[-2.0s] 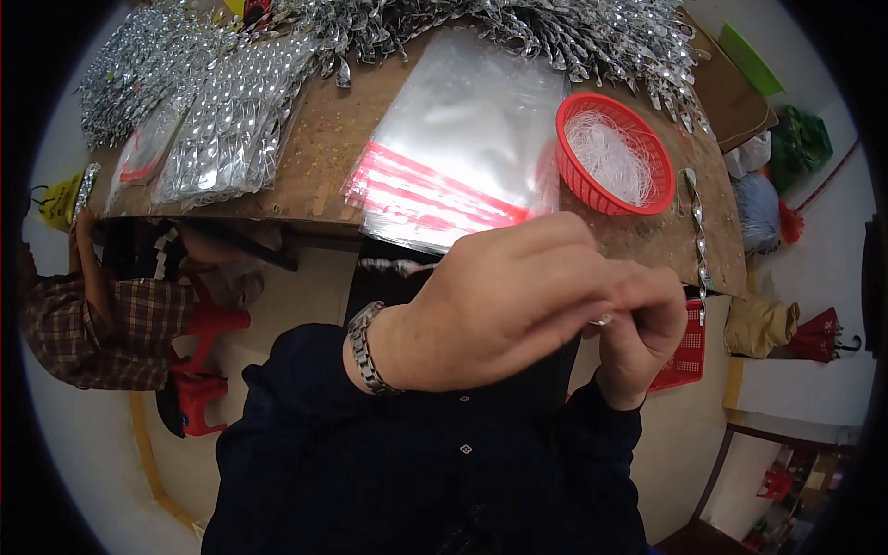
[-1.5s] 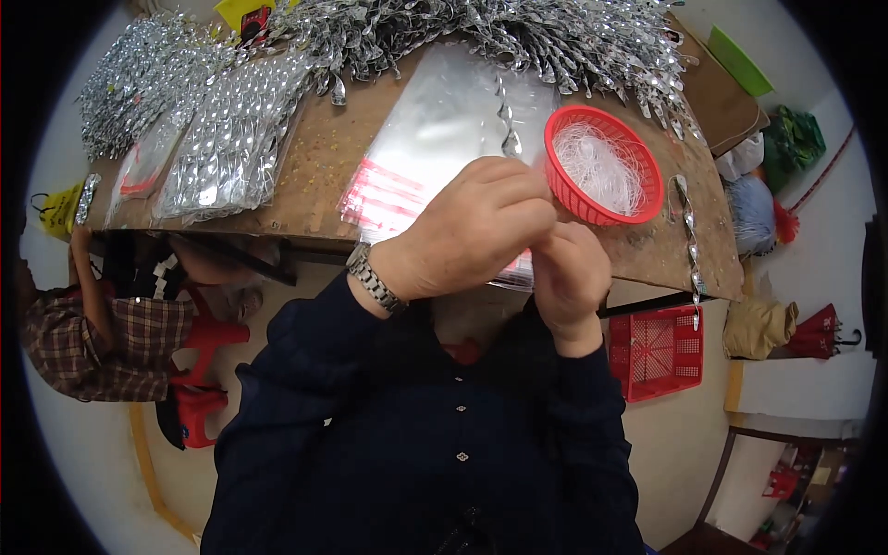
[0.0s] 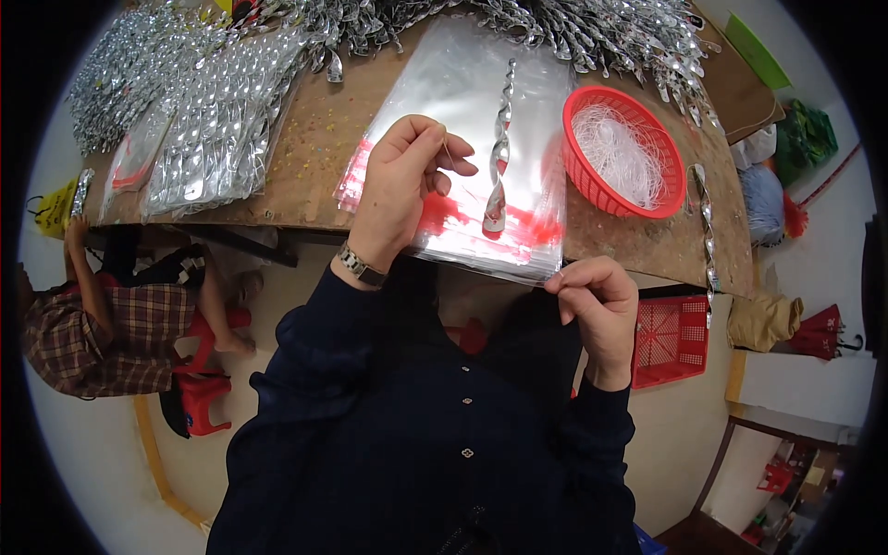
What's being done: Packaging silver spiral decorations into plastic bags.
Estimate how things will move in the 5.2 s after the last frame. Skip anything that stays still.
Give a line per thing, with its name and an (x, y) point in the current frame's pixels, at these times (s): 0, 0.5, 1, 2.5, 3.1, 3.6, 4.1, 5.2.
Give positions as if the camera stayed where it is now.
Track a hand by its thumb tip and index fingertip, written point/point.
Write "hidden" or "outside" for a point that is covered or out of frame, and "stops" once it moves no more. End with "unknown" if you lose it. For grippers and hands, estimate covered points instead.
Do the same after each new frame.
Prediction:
thin white string: (513, 264) (539, 247) (526, 233) (525, 241) (526, 242) (527, 240) (534, 233) (549, 216)
left hand: (435, 129)/(446, 135) (459, 161)/(466, 170) (499, 195)/(508, 199) (517, 242)/(519, 246) unknown
right hand: (562, 290)/(564, 282) (544, 244)/(546, 232) (546, 231)/(546, 231) (536, 241)/(534, 232) (534, 244)/(533, 228) (534, 244)/(530, 235) (548, 239)/(545, 232) (560, 221)/(556, 213)

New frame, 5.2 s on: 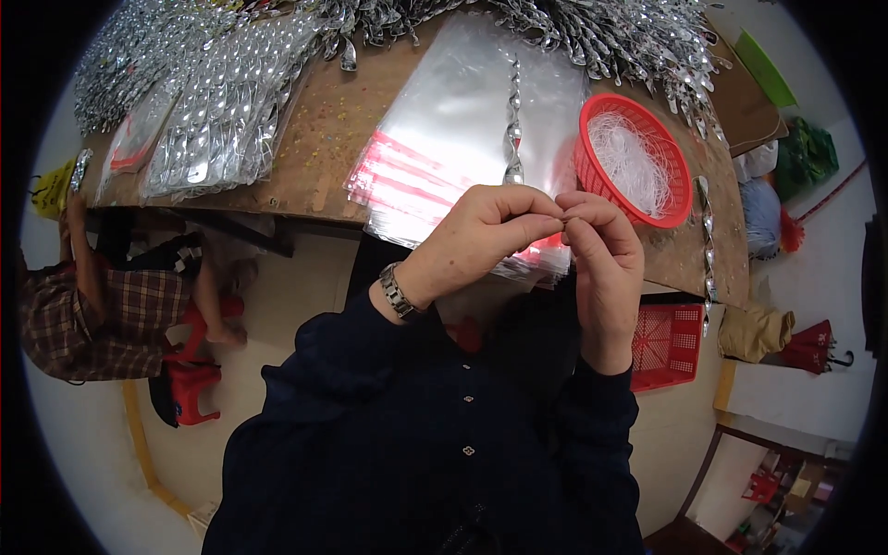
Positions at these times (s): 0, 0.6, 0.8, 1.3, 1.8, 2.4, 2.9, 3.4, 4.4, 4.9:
thin white string: (563, 219) (559, 232) (559, 235) (558, 235) (552, 211) (547, 214) (542, 222) (540, 213) stops
left hand: (553, 221)/(562, 227) (540, 232)/(541, 229) (538, 235)/(541, 231) (540, 233)/(545, 228) (533, 212)/(533, 211) (530, 214)/(533, 212) (533, 217)/(533, 217) (524, 215)/(531, 220) (527, 227)/(532, 232) (527, 223)/(529, 233)
right hand: (574, 225)/(570, 217) (604, 222)/(585, 199) (579, 234)/(575, 207) (569, 240)/(571, 240) (593, 228)/(588, 228) (552, 235)/(557, 230) (543, 245)/(545, 240) (544, 236)/(548, 232) (549, 220)/(550, 217) (558, 216)/(558, 208)

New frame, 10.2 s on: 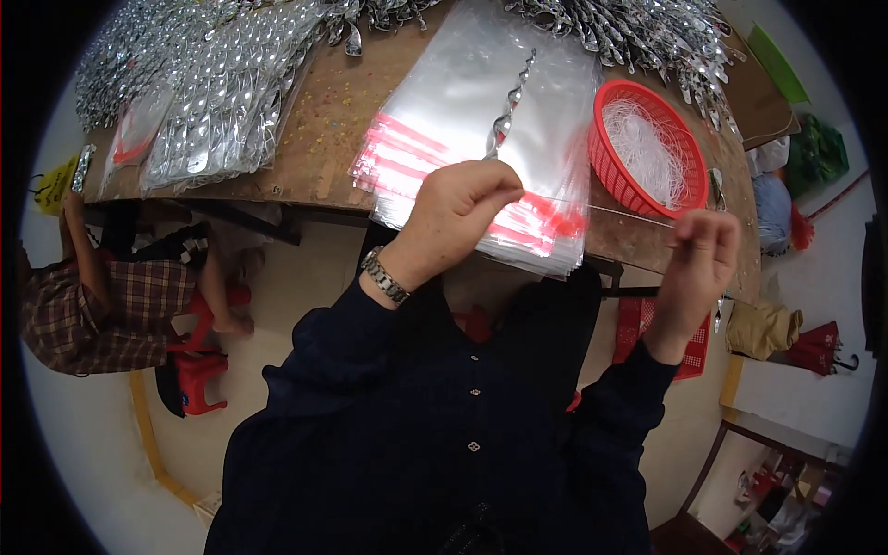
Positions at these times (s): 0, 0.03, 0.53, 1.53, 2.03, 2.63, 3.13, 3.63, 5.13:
silver spiral decoration: (502, 125) (498, 125) (516, 128) (615, 198) (754, 237) (722, 218) (721, 213) (732, 243) (732, 243)
thin white string: (597, 208) (599, 207) (545, 216) (576, 396) (669, 260) (705, 193) (704, 188) hidden hidden
left hand: (516, 196)/(513, 194) (511, 194)/(509, 191) (521, 211)/(529, 208) (555, 412)/(570, 402) (568, 360)/(620, 318) (543, 246)/(567, 238) (508, 213)/(530, 201) (413, 60)/(412, 56) (363, 62)/(369, 59)
right hand: (690, 213)/(680, 220) (706, 219)/(695, 224) (613, 222)/(606, 229) (604, 179)/(597, 157) (754, 266)/(760, 254) (720, 235)/(724, 236) (718, 215)/(724, 212) (633, 229)/(629, 213) (590, 250)/(588, 235)

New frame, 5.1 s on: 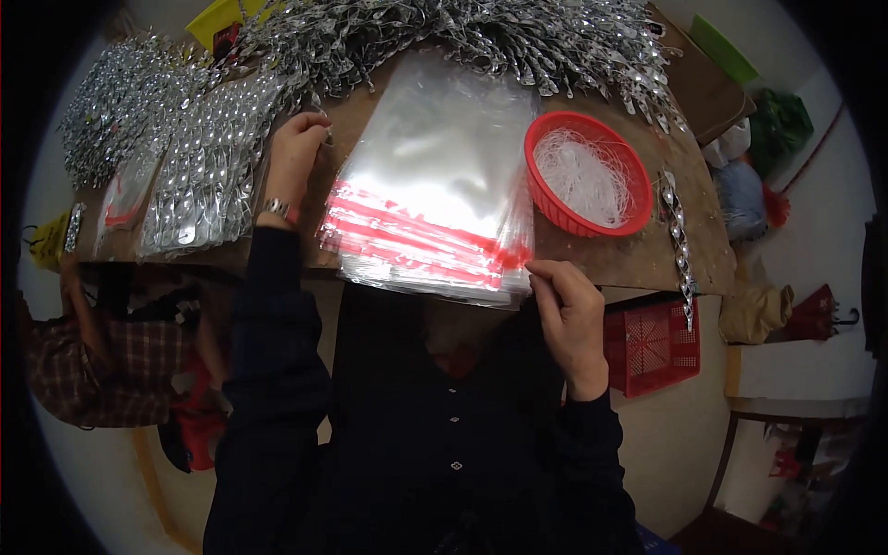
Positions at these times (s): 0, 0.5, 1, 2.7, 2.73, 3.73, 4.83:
silver spiral decoration: (315, 100) (389, 174) (475, 203) (451, 256) (451, 256) (478, 284) (505, 253)
thin white string: hidden hidden hidden (598, 176) (595, 176) (541, 230) (533, 255)
left hand: (326, 127)/(330, 123) (378, 232)/(389, 223) (439, 264)/(443, 227) (470, 230)/(485, 237) (474, 232)/(487, 237) (523, 231)/(533, 240) (523, 266)/(519, 276)
right hand: (542, 278)/(538, 265) (492, 272)/(487, 236) (499, 271)/(485, 251) (604, 168)/(607, 176) (606, 166)/(606, 175) (542, 271)/(545, 270) (539, 264)/(525, 249)

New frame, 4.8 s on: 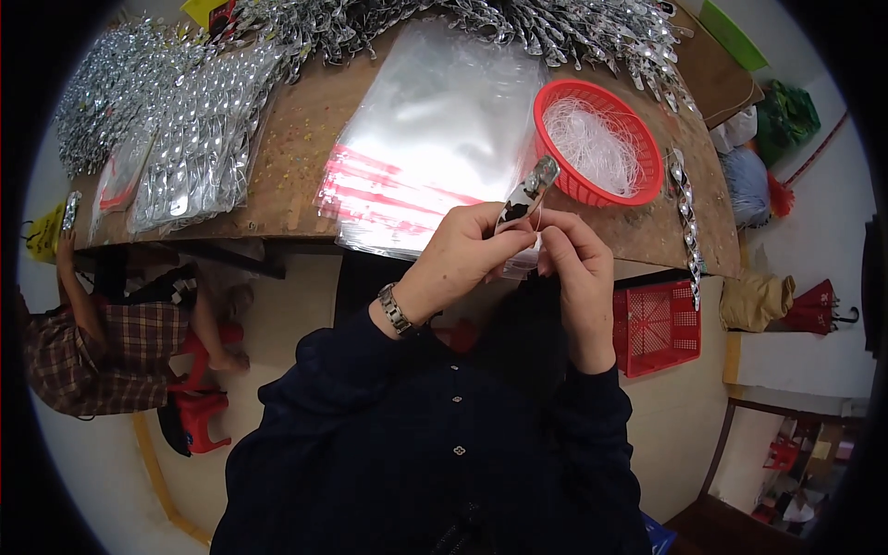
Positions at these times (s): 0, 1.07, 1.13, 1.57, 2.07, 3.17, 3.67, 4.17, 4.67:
silver spiral decoration: (511, 219) (509, 225) (511, 222) (517, 223) (509, 233) (507, 241) (507, 245) (515, 252) (520, 273)
thin white string: (540, 222) (545, 235) (546, 235) (548, 244) hidden (545, 232) (546, 234) (550, 232) (531, 249)
left hand: (529, 233)/(524, 243) (523, 244)/(525, 252) (519, 236)/(526, 245) (512, 238)/(520, 228) (511, 249)/(519, 229) (510, 259)/(516, 229) (512, 263)/(518, 235) (511, 272)/(517, 244) (511, 262)/(526, 242)
right hand: (546, 231)/(531, 216) (573, 220)/(565, 221) (573, 221)/(566, 223) (568, 234)/(559, 243) unknown

